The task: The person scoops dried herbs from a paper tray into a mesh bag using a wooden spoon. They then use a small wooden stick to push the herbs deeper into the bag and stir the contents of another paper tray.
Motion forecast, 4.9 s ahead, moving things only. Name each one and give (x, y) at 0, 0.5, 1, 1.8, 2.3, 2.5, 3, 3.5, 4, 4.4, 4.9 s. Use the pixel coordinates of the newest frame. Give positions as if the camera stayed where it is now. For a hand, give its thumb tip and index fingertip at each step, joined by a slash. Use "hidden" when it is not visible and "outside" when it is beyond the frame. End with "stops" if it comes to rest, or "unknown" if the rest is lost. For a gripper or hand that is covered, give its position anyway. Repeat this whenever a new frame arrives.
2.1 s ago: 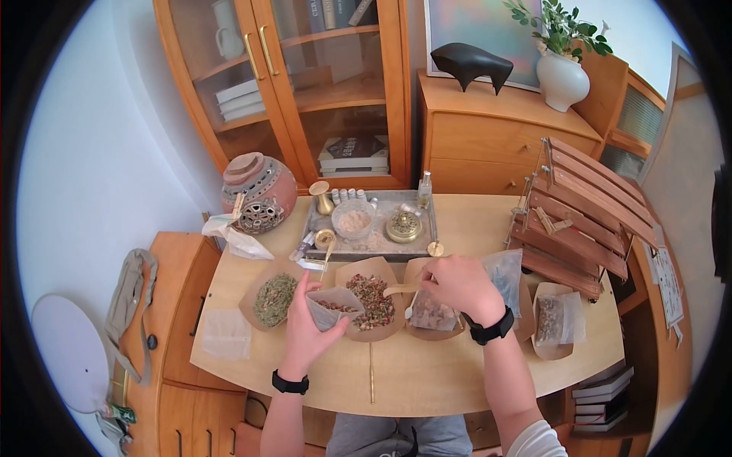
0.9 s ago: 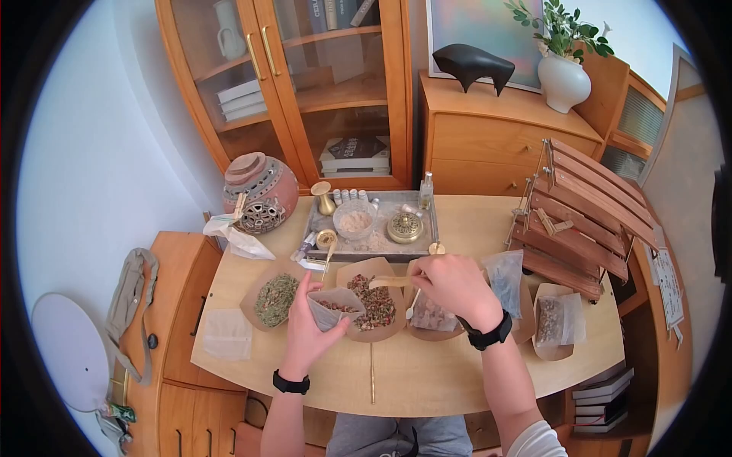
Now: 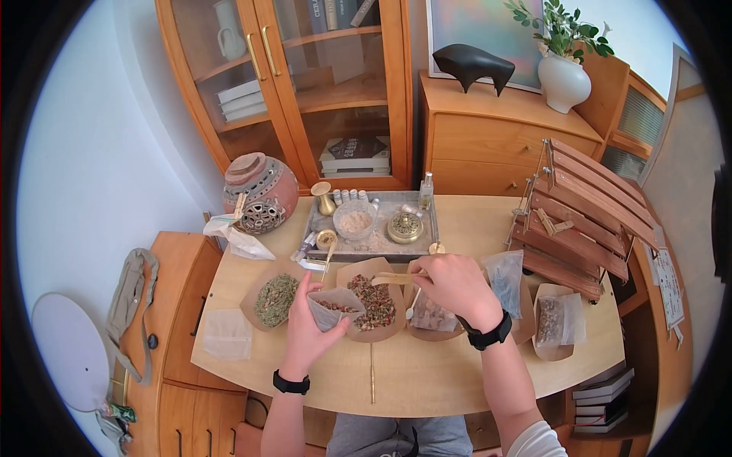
wooden tongs: (395, 279) (394, 280) (396, 281) (397, 274) (399, 274) (399, 274) (404, 280) (399, 299) (393, 294) (375, 293) (391, 306)
right hand: (417, 277)/(418, 274) (419, 277)/(418, 275) (419, 278)/(419, 276) (423, 273)/(426, 274) (422, 272)/(425, 271) (423, 273)/(428, 271) (426, 277)/(430, 278) (424, 293)/(426, 296) (415, 291)/(416, 290) (403, 292)/(403, 288) (413, 299)/(416, 300)

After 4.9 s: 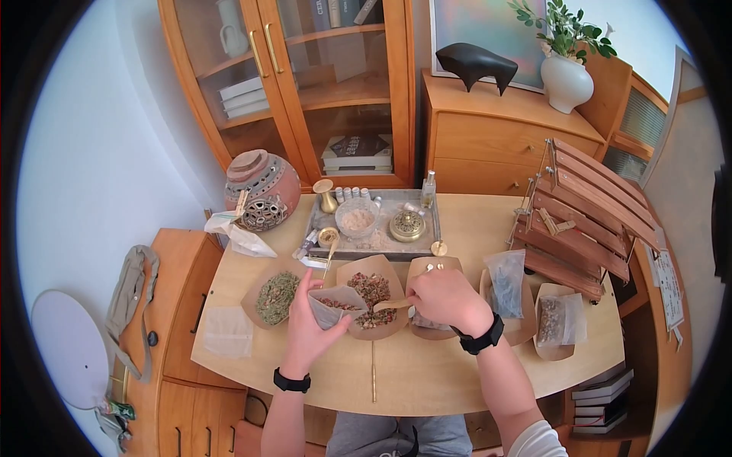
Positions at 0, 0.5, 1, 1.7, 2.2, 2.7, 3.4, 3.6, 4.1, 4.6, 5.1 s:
white mesh bag of mixed herbs: (335, 306) (335, 308) (336, 308) (335, 308) (336, 307) (337, 308) (329, 305) (331, 306) (304, 333) (306, 372) (315, 374)
wooden tongs: (393, 304) (369, 298) (402, 312) (374, 297) (388, 308) (370, 297) (399, 271) (413, 281) (426, 287) stops
thin brass stick: (374, 371) (374, 371) (374, 371) (374, 371) (374, 371) (374, 371) (374, 371) (374, 371) (374, 371) (396, 359) (416, 348)
left hand: (346, 319)/(308, 271) (348, 321)/(311, 272) (348, 320)/(310, 272) (348, 321)/(311, 272) (348, 320)/(309, 272) (350, 322)/(313, 272) (339, 313)/(295, 268) (341, 315)/(299, 269) (319, 343)/(272, 292) (322, 383)/(277, 337) (333, 385)/(283, 339)
right hand: (415, 297)/(418, 298) (402, 292)/(400, 289) (424, 303)/(423, 304) (403, 292)/(401, 290) (407, 305)/(410, 301) (398, 293)/(398, 290) (417, 277)/(418, 270) (431, 286)/(429, 276) (376, 376)/(386, 372) (409, 383)/(414, 380) (417, 371)/(421, 368)

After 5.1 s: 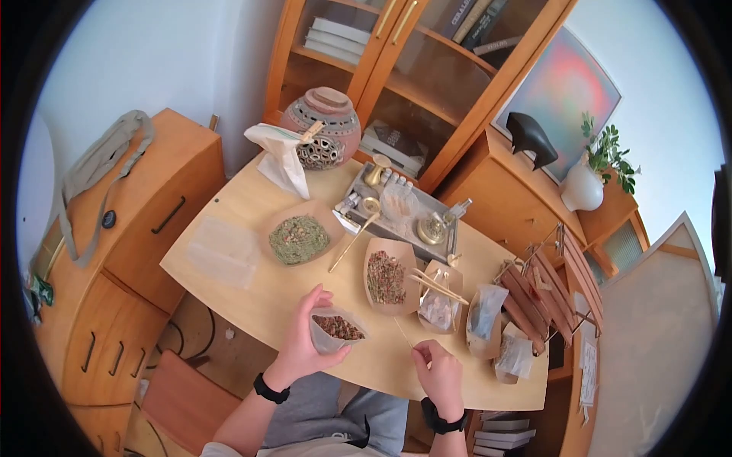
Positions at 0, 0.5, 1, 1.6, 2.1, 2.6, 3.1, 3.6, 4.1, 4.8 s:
white mesh bag of mixed herbs: (336, 330) (347, 334) (343, 334) (344, 339) (330, 327) (390, 273) (394, 275) (396, 295) (400, 302) (403, 300)
paper tray for reddish herb mix: (390, 276) (390, 276) (387, 274) (385, 288) (382, 291) (459, 284) (463, 276) (449, 267) (445, 263) (445, 259)
left hand: (345, 346)/(318, 285) (350, 355)/(336, 291) (349, 355)/(328, 290) (342, 364)/(337, 298) (333, 352)/(323, 288) (393, 295)/(380, 239) (403, 293)/(376, 245) (408, 303)/(391, 261) (414, 301)/(405, 267) (415, 298)/(409, 264)
right hand: (415, 353)/(419, 351) (418, 341)/(421, 341) (410, 301)/(406, 318) (416, 317)/(407, 327) (423, 316)/(412, 321) (506, 294)/(498, 306) (514, 277)/(509, 291) (503, 258)/(501, 261) (501, 244)/(498, 239) (499, 235)/(497, 232)

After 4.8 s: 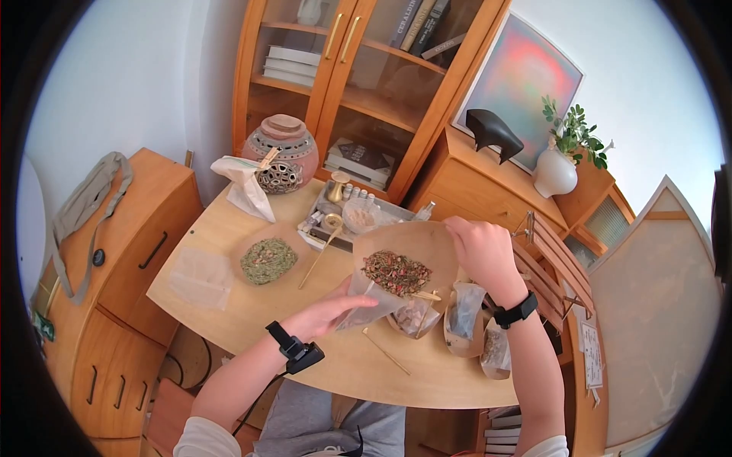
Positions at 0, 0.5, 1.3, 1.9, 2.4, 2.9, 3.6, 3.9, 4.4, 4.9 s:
left hand: (376, 303)/(372, 272) (381, 302)/(379, 275) (387, 307)/(386, 279) (387, 308)/(389, 280) (379, 312)/(380, 284) stops
right hand: (452, 231)/(451, 228) (453, 232)/(450, 235) (449, 221)/(451, 222) (447, 221)/(450, 221) (450, 226)/(449, 229) (456, 235)/(457, 233) (457, 245)/(461, 244) (459, 247)/(462, 243) (457, 244)/(456, 240) (458, 244)/(457, 239)

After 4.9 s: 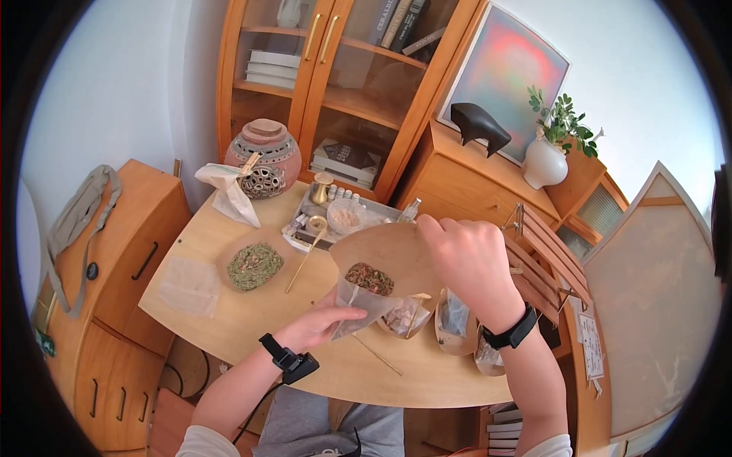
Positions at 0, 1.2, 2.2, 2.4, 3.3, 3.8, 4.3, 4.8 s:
white mesh bag of mixed herbs: hidden (356, 307) (340, 301) (332, 296) (204, 293) (221, 322) (246, 358) (249, 360)
paper tray for reddish herb mix: (385, 259) (387, 257) (392, 261) (387, 264) (289, 313) (274, 327) (268, 336) (268, 336)
right hand: (440, 241)/(438, 236) (442, 238)/(441, 231) (442, 247)/(441, 252) (433, 265)/(428, 272) (345, 320)/(337, 329) (320, 349)/(314, 353) (352, 369)/(350, 359) (398, 367)/(402, 366)

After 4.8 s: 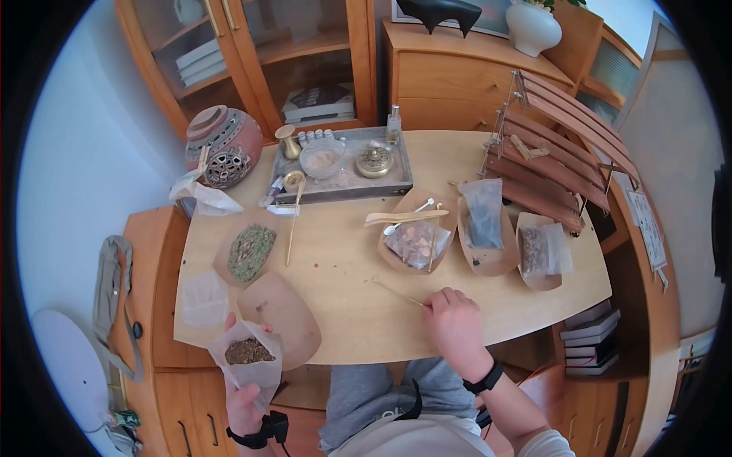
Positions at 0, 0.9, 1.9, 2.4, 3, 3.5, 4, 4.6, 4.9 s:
white mesh bag of mixed herbs: (248, 359) (236, 357) (349, 377) (354, 372) (356, 367) (357, 370) (359, 371) (358, 371) (366, 371)
wooden tongs: (406, 216) (406, 216) (387, 221) (444, 193) (445, 208) stops
thin brass stick: (400, 294) (414, 294) (422, 309) stops
small silver spoon: (408, 217) (408, 217) (408, 217) (408, 217) (426, 230) (499, 208) (494, 228) (485, 254) (485, 254)
short brass tool: (433, 243) (433, 243) (433, 243) (433, 243) (432, 246) hidden hidden (487, 256) (487, 256)
sachet of pinkish chunks: (417, 243) (417, 243) (417, 243) (417, 243) (417, 243) (417, 243) (417, 243) (467, 227) (510, 236)
left hand: (258, 385)/(230, 317) (245, 382)/(219, 318) (362, 409)/(324, 338) (366, 405)/(329, 333) (365, 399)/(338, 329) (366, 401)/(336, 330) (370, 404)/(339, 331) (367, 403)/(336, 331) (375, 403)/(344, 329)
right hand: (428, 310)/(432, 307) (442, 309)/(447, 308) (430, 217)/(423, 214) (459, 222)/(451, 209) (450, 216)/(447, 218) (518, 225)/(526, 226) (480, 235)/(485, 229) (492, 221)/(491, 218) (537, 225)/(536, 224)

